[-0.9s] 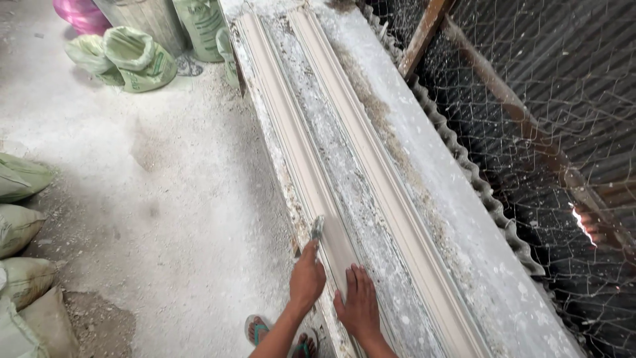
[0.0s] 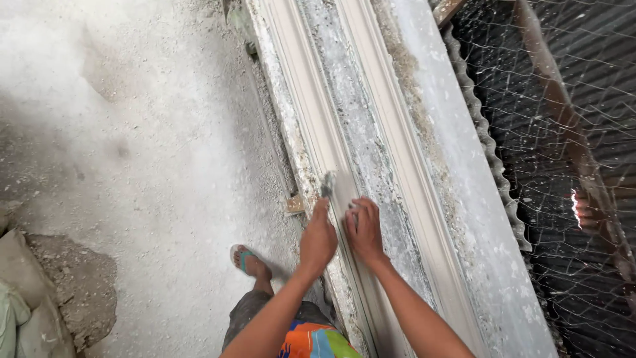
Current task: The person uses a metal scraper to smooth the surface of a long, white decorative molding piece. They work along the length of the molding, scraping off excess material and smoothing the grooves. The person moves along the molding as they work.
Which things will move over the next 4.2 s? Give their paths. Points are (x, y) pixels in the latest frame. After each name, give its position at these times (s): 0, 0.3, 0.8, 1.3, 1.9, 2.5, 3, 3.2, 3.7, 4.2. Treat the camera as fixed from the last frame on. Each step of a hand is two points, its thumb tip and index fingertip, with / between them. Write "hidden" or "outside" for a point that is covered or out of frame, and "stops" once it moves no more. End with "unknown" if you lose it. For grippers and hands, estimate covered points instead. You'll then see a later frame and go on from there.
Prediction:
small metal scraper: (327, 186) (322, 169) (314, 144) (311, 122) (305, 108) (309, 126) (308, 125) (307, 125) (302, 101) (300, 104)
left hand: (327, 224)/(328, 201) (322, 207)/(322, 184) (312, 182)/(311, 159) (308, 157)/(307, 135) (302, 142)/(300, 122) (310, 161)/(305, 141) (307, 167)/(307, 139) (306, 165)/(305, 140) (312, 133)/(301, 117) (309, 132)/(297, 122)
right hand: (346, 213)/(350, 215) (340, 189)/(341, 182) (328, 186)/(336, 167) (329, 184)/(338, 165) (328, 189)/(337, 170) (316, 138)/(324, 123) (315, 139)/(322, 121) (314, 137)/(321, 120) stops

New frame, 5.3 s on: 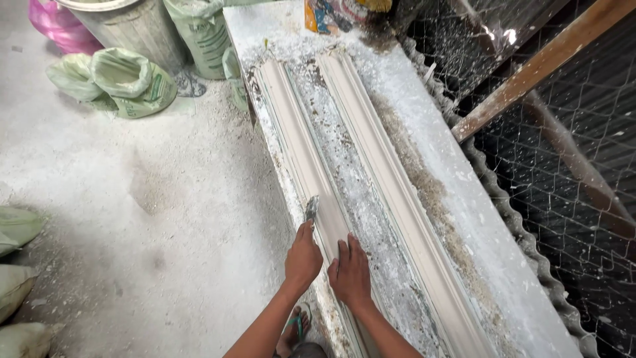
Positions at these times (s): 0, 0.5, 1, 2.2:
small metal scraper: (311, 210) (314, 223) (316, 223) (309, 222)
left hand: (311, 244)/(310, 223) (314, 258)/(311, 237) (319, 262)/(313, 239) (317, 251)/(310, 236)
right hand: (335, 260)/(341, 241) (330, 234)/(336, 217) (326, 235)/(332, 214) (322, 237)/(327, 216)

